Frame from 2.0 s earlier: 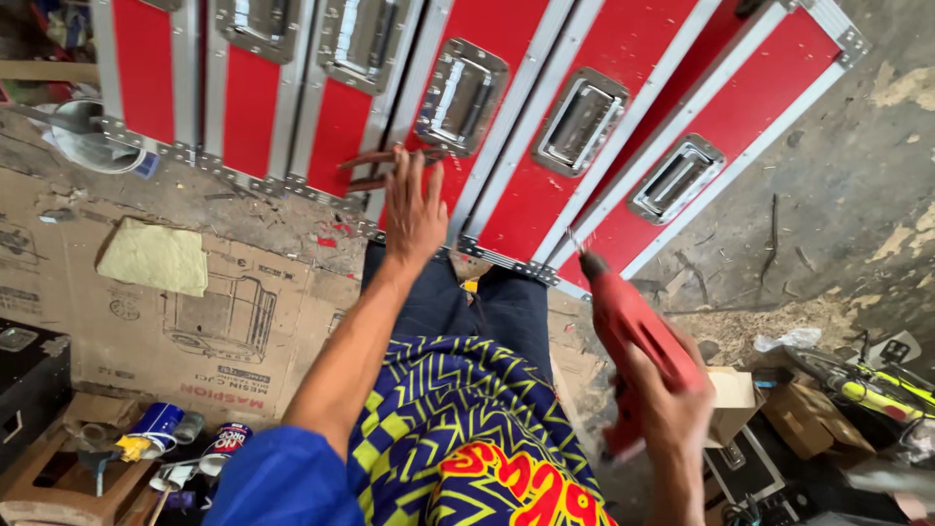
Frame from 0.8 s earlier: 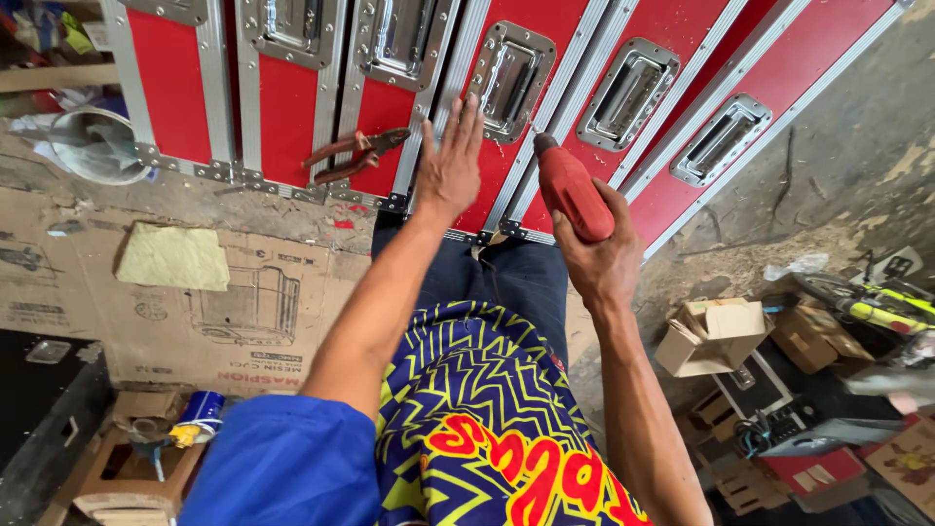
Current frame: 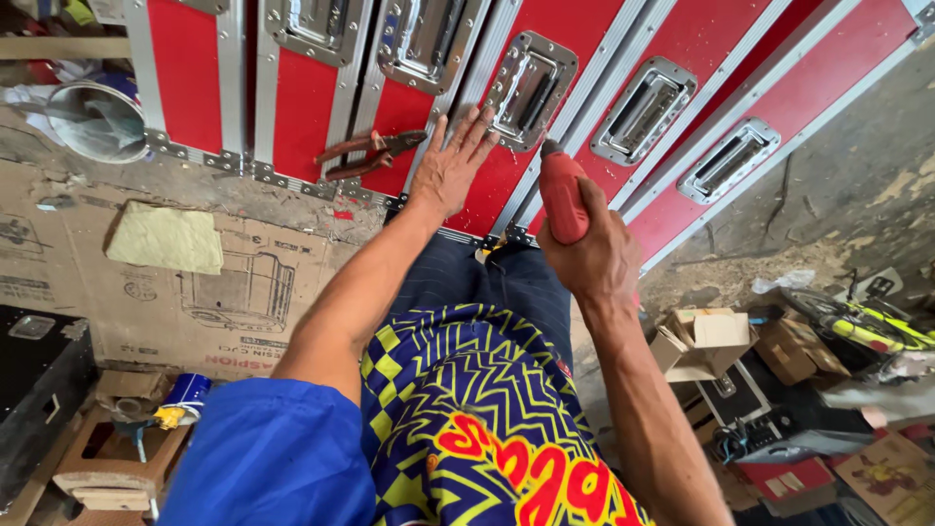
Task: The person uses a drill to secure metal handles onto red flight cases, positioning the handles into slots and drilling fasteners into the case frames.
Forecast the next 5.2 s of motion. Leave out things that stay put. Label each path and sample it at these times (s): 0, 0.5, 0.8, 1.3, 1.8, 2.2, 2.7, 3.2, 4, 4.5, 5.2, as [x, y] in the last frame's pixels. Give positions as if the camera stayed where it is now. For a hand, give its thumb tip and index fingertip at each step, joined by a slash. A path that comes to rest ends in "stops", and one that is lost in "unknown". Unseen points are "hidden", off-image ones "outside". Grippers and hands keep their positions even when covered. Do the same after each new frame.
red electric drill: [562, 194] [593, 208] [623, 177] [611, 165] [656, 169] [640, 117] [631, 112] [627, 115] [614, 109] [663, 144] [554, 213]
left hand: [463, 168]/[495, 126] [559, 198]/[591, 222] [603, 136]/[632, 153] [585, 126]/[616, 143] [621, 124]/[650, 141] [612, 67]/[631, 81] [601, 62]/[622, 79] [596, 64]/[618, 81] [586, 64]/[611, 75] [622, 93]/[650, 106] [548, 161]/[559, 177]
right hand: [549, 226]/[582, 181] [578, 244]/[615, 192] [597, 197]/[641, 161] [589, 191]/[624, 148] [626, 191]/[667, 148] [605, 143]/[647, 98] [597, 141]/[637, 91] [594, 140]/[633, 94] [584, 134]/[614, 65] [628, 174]/[664, 114] [523, 241]/[552, 192]

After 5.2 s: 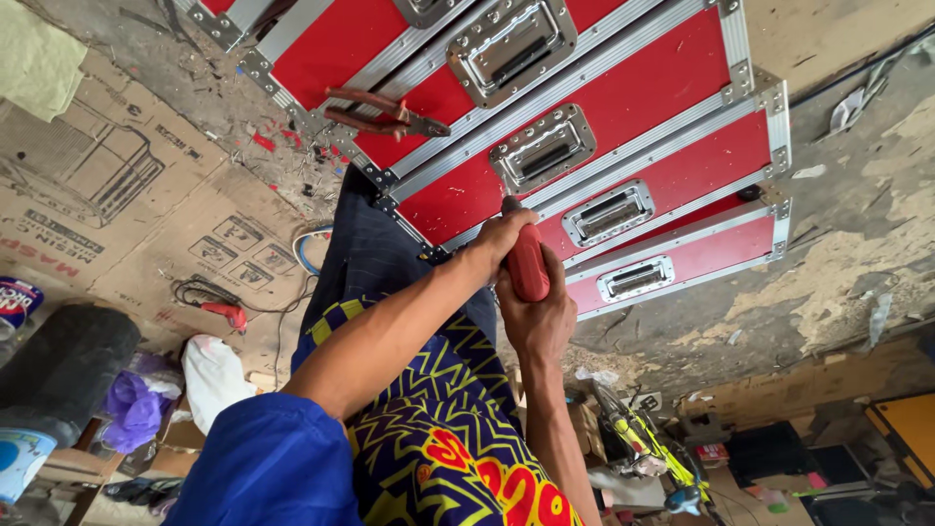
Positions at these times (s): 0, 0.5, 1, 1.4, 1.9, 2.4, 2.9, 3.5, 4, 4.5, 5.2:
red electric drill: [526, 260] [524, 260] [523, 259] [524, 258] [523, 261] [522, 260] [522, 260] [504, 255] [520, 236] [537, 250] [539, 225]
left hand: [534, 213]/[532, 229] [532, 216]/[531, 230] [532, 211]/[531, 224] [534, 212]/[533, 228] [532, 214]/[532, 228] [531, 212]/[527, 226] [530, 214]/[529, 231] [522, 209]/[527, 227] [521, 191]/[528, 211] [533, 189]/[539, 213] [522, 162]/[545, 187]
right hand: [503, 274]/[543, 246] [500, 274]/[540, 245] [497, 272]/[538, 243] [501, 271]/[540, 243] [500, 271]/[540, 242] [499, 270]/[538, 241] [498, 270]/[539, 241] [483, 267]/[531, 232] [494, 248]/[536, 220] [512, 265]/[559, 232] [516, 245]/[561, 211]

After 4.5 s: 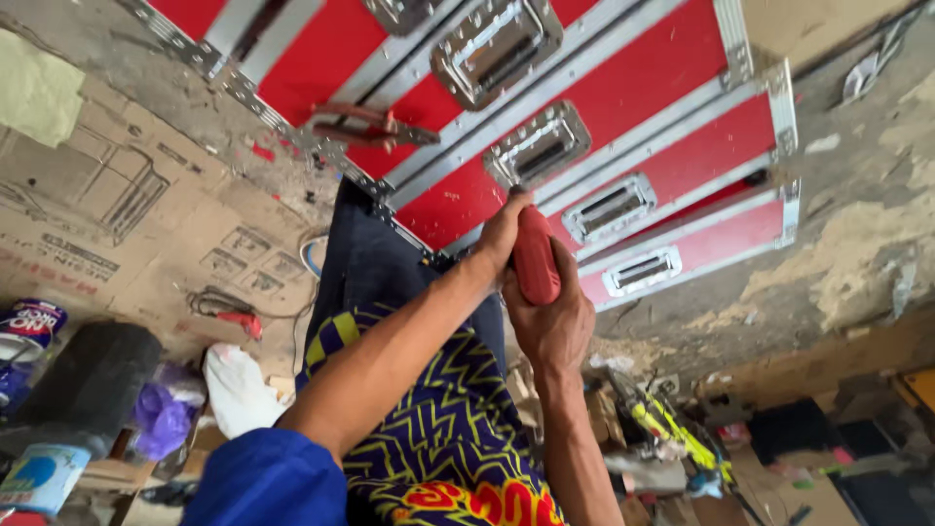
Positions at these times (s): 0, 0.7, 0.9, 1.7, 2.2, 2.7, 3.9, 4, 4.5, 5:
red electric drill: [535, 256] [535, 230] [533, 230] [514, 226] [527, 209] [524, 197] [577, 205] [577, 206] [568, 204] [562, 203]
left hand: [528, 192]/[537, 215] [515, 165]/[540, 189] [515, 165]/[539, 186] [523, 178]/[525, 187] [532, 158]/[538, 181] [528, 145]/[537, 167] [542, 155]/[586, 171] [539, 156]/[584, 173] [537, 152]/[575, 169] [531, 151]/[570, 169]
right hand: [508, 275]/[555, 239] [511, 255]/[555, 218] [510, 251]/[554, 213] [489, 244]/[537, 195] [501, 236]/[544, 195] [496, 221]/[535, 186] [558, 228]/[596, 200] [556, 228]/[595, 197] [547, 225]/[586, 196] [538, 226]/[580, 193]

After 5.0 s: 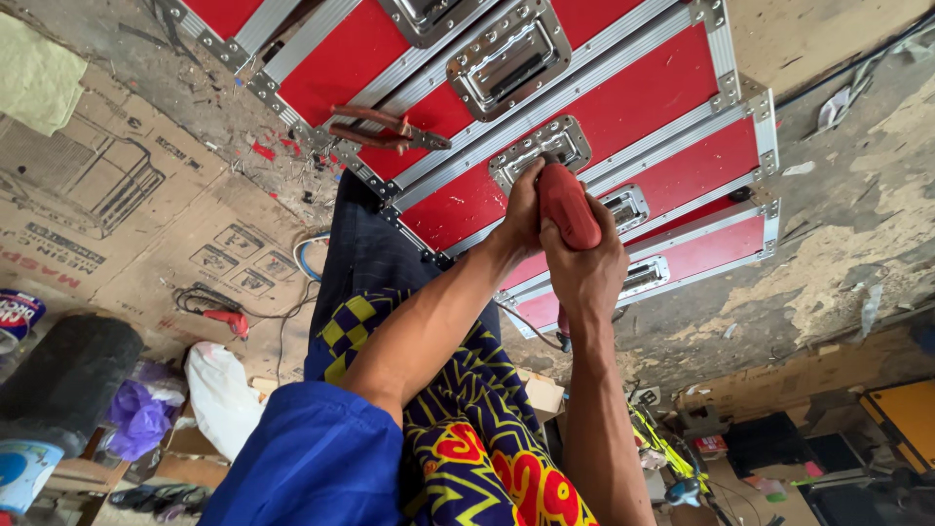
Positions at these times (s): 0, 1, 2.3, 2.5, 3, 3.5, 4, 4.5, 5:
red electric drill: [567, 206] [541, 207] [505, 327] [470, 329] [443, 382] [370, 460] [319, 369] [452, 323] [474, 265]
red-handled pliers: [396, 133] [396, 133] [396, 133] [396, 133] [396, 133] [417, 117] [477, 198] [509, 212] [509, 212]
left hand: [537, 158]/[573, 175] [553, 158]/[551, 179] [526, 266]/[521, 285] [499, 262]/[495, 274] [403, 277]/[393, 253] [397, 113]/[407, 80] [463, 205]/[462, 181] [412, 156]/[428, 139] [57, 102]/[33, 102]
right hand: [548, 224]/[586, 195] [516, 221]/[570, 181] [485, 355]/[537, 324] [438, 370]/[500, 332] [426, 385]/[452, 370] [364, 458]/[375, 452] [299, 375]/[328, 374] [425, 332]/[469, 337] [455, 281]/[486, 265]

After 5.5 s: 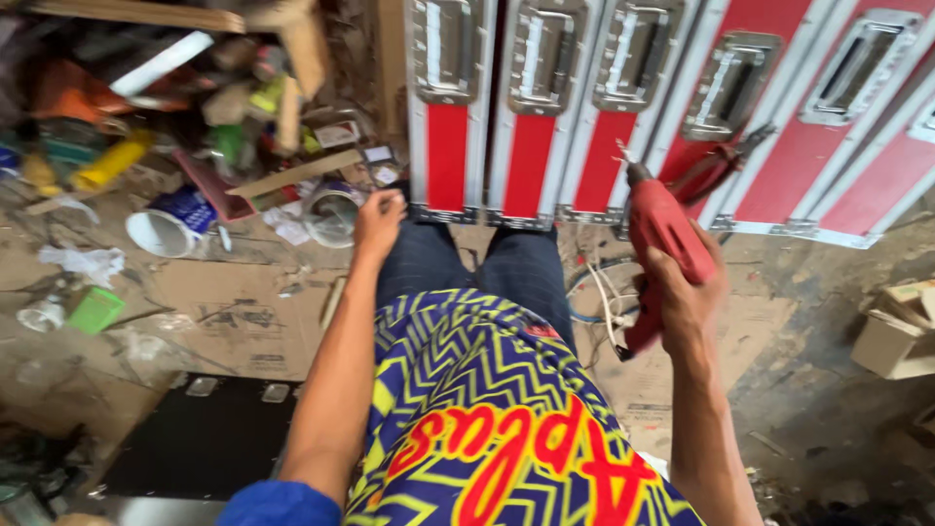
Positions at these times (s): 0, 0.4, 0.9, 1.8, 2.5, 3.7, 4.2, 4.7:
red electric drill: [668, 231] [635, 253] [701, 194] [722, 164] [727, 142] [800, 91] [789, 90] [763, 110]
left hand: [398, 199]/[398, 198] [432, 177]/[423, 177] [637, 165]/[634, 191] [706, 114]/[698, 133] [714, 103]/[724, 118] [765, 46]/[773, 71] [753, 50]/[761, 71] [730, 71]/[740, 82]
right hand: [655, 253]/[681, 222] [618, 282]/[660, 254] [681, 220]/[727, 183] [706, 180]/[744, 144] [710, 162]/[742, 104] [775, 116]/[797, 72] [765, 123]/[794, 71] [740, 143]/[766, 63]

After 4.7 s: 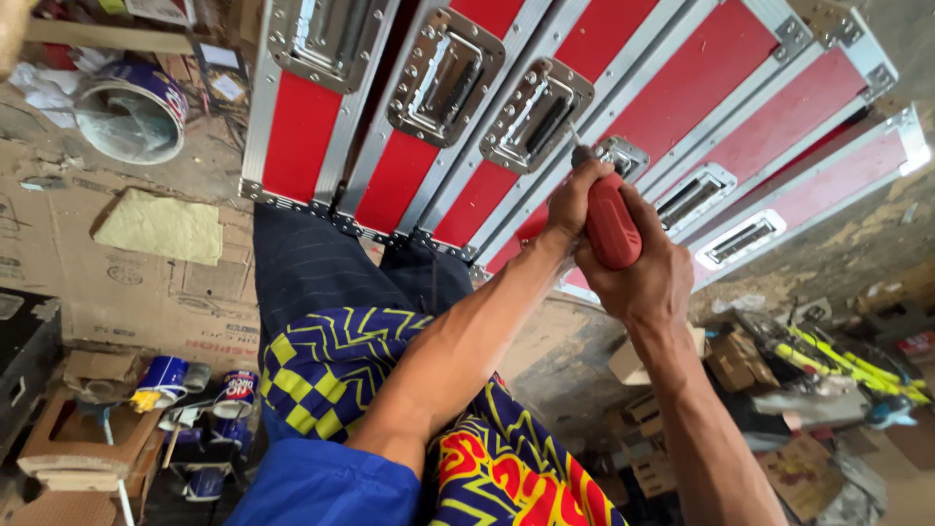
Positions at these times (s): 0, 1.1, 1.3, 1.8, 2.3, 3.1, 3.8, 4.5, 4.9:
red electric drill: [611, 221] [680, 178] [679, 176] [672, 170] [674, 156] [638, 211] [605, 188] [573, 192] [601, 160]
left hand: [601, 166]/[605, 177] [661, 111]/[664, 141] [657, 115]/[662, 142] [646, 110]/[655, 137] [642, 97]/[649, 116] [614, 143]/[629, 163] [585, 127]/[602, 149] [563, 128]/[580, 141] [585, 115]/[599, 132]
right hand: [582, 252]/[625, 189] [641, 199]/[670, 155] [639, 201]/[668, 157] [632, 198]/[667, 151] [640, 183]/[671, 123] [595, 245]/[636, 195] [563, 222]/[599, 176] [534, 229]/[569, 151] [538, 189]/[576, 120]

